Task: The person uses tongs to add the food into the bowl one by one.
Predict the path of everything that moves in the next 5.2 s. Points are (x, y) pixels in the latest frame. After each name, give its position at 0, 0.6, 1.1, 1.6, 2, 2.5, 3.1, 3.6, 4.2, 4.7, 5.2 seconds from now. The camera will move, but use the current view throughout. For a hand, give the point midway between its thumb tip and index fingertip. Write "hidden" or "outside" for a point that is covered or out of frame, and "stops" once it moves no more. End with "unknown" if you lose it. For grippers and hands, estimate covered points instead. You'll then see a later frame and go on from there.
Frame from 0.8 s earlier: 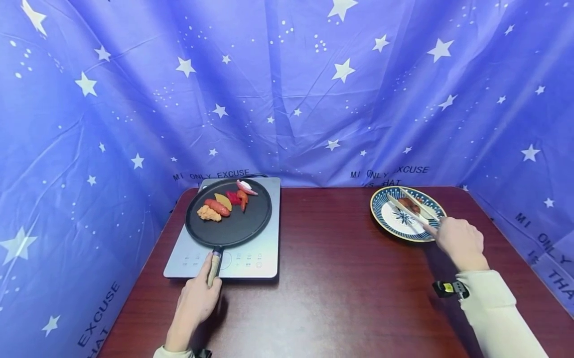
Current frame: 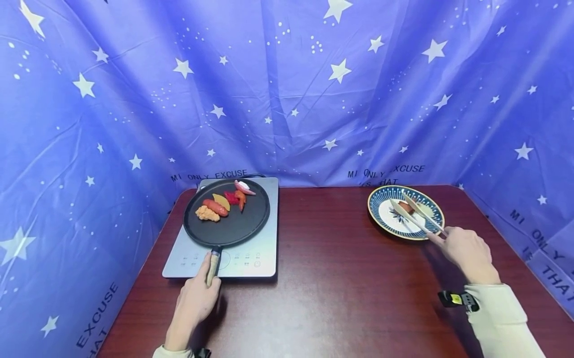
cream kitchen tongs: (422, 219) (424, 226) (428, 229) (425, 230) (417, 228) (420, 227) (419, 228) (417, 229) (411, 228) (417, 227) (417, 223)
dark brown chicken drumstick: (404, 208) (400, 212) (397, 210) (394, 208) (394, 211) (395, 207) (390, 205) (384, 205) (380, 201) (384, 198) (384, 191)
right hand: (444, 240) (443, 244) (453, 251) (451, 251) (440, 248) (443, 249) (444, 249) (439, 247) (432, 249) (434, 247) (433, 243)

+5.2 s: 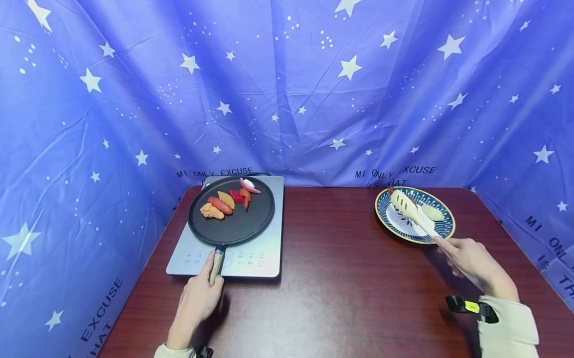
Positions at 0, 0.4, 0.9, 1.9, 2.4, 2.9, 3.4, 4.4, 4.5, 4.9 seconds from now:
cream kitchen tongs: (427, 227) (430, 225) (415, 223) (374, 220) (351, 221) (329, 222) (313, 223) (284, 231) (282, 232) (278, 231)
dark brown chicken drumstick: (393, 193) (400, 190) (382, 187) (339, 186) (313, 187) (289, 190) (274, 194) (247, 207) (246, 208) (242, 208)
right hand: (444, 248) (446, 247) (432, 244) (393, 239) (369, 238) (349, 239) (334, 242) (306, 250) stops

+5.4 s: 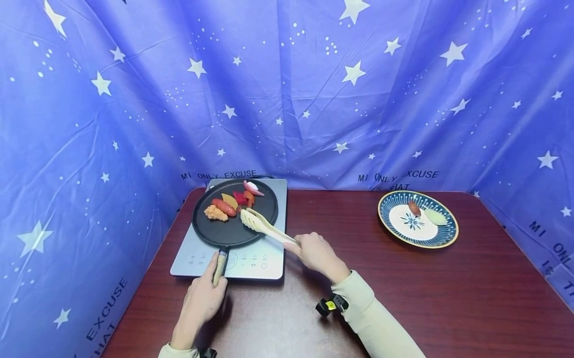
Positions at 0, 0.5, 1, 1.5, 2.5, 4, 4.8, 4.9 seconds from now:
cream kitchen tongs: (275, 235) (270, 230) (266, 226) (262, 221) (258, 218) (328, 201) (368, 200) (373, 199)
dark brown chicken drumstick: (240, 210) (236, 206) (232, 203) (230, 200) hidden (235, 211) stops
right hand: (299, 251) (293, 246) (288, 241) (284, 238) (281, 234) (348, 222) (390, 221) (395, 222)

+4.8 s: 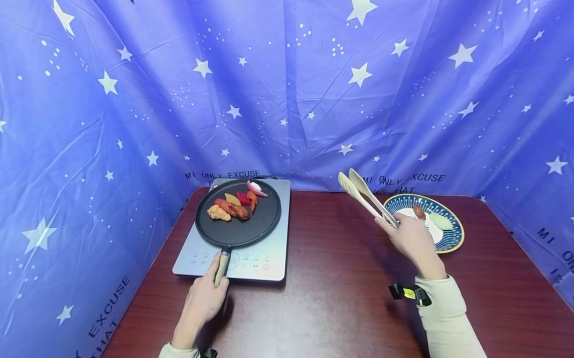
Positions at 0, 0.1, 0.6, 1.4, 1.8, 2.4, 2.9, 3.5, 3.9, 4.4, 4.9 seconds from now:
cream kitchen tongs: (372, 203) (377, 202) (404, 205) (428, 219) (430, 222) (431, 225) (427, 223) (419, 224) (417, 229) (416, 230) (424, 226)
brown chicken wing: (419, 212) (419, 212) (419, 212) (419, 212) (419, 212) (419, 212) (415, 211) (403, 211) (398, 213) (395, 211) (401, 206)
right hand: (394, 225) (399, 225) (424, 226) (448, 241) (452, 243) (452, 245) (450, 246) (440, 248) (439, 253) (439, 254) (442, 246)

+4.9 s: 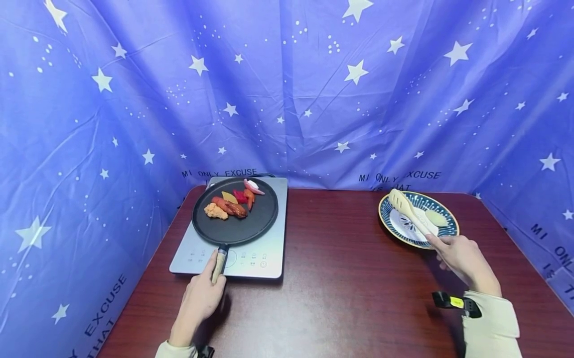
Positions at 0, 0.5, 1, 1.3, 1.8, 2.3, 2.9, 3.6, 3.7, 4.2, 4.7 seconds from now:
cream kitchen tongs: (420, 223) (417, 221) (401, 220) (392, 221) (370, 218) (347, 214) (314, 217) (293, 220) (289, 221) (280, 228) (273, 232)
brown chicken wing: (397, 203) (392, 198) (374, 198) (365, 197) (341, 195) (316, 192) (284, 199) (262, 205) (258, 207) (250, 218) (245, 224)
right hand: (438, 243) (434, 243) (418, 241) (408, 241) (388, 236) (364, 231) (334, 235) (315, 238) (313, 239) (303, 244) (296, 246)

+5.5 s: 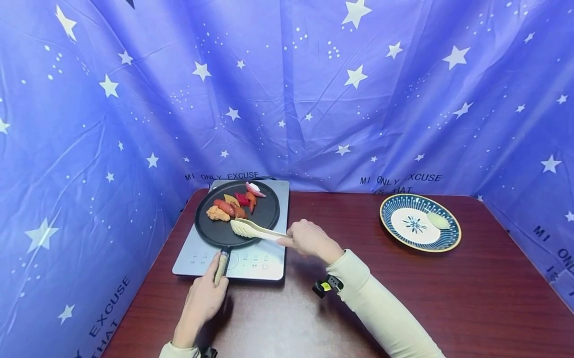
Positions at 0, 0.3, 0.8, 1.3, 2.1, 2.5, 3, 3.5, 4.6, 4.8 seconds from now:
cream kitchen tongs: (267, 235) (264, 235) (257, 235) (251, 233) (251, 223) (273, 214) (310, 207) (346, 207) (404, 215) (413, 215)
brown chicken wing: (239, 229) (237, 229) (231, 229) (227, 229) stops
right hand: (293, 247) (289, 248) (281, 247) (277, 246) (277, 240) (300, 232) (335, 227) (367, 229) (426, 240) (436, 241)

